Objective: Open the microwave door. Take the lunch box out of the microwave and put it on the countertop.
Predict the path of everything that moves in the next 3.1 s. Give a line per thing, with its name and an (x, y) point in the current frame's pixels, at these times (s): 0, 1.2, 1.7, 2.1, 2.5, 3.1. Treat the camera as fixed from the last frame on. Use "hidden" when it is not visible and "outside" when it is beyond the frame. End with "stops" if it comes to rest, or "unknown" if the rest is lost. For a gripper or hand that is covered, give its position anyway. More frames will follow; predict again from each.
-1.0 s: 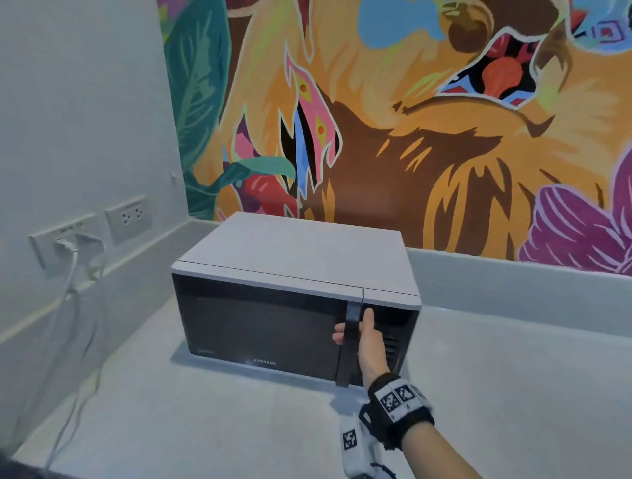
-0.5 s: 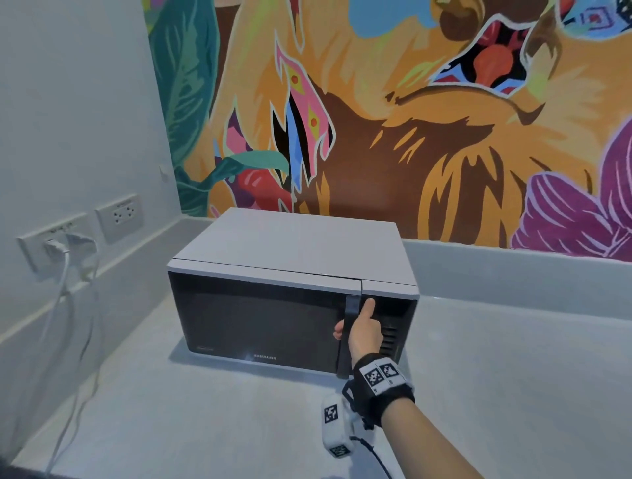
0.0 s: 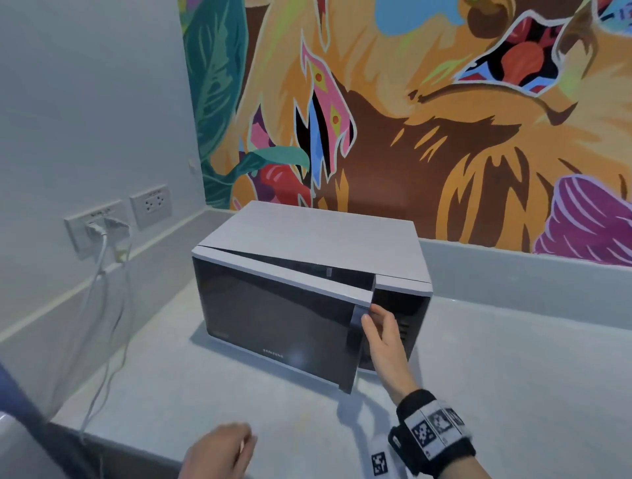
black microwave door: hidden (126, 387) (152, 335) stops
white lunch box: hidden (296, 288) (300, 291) (291, 307) (281, 326) (434, 445)

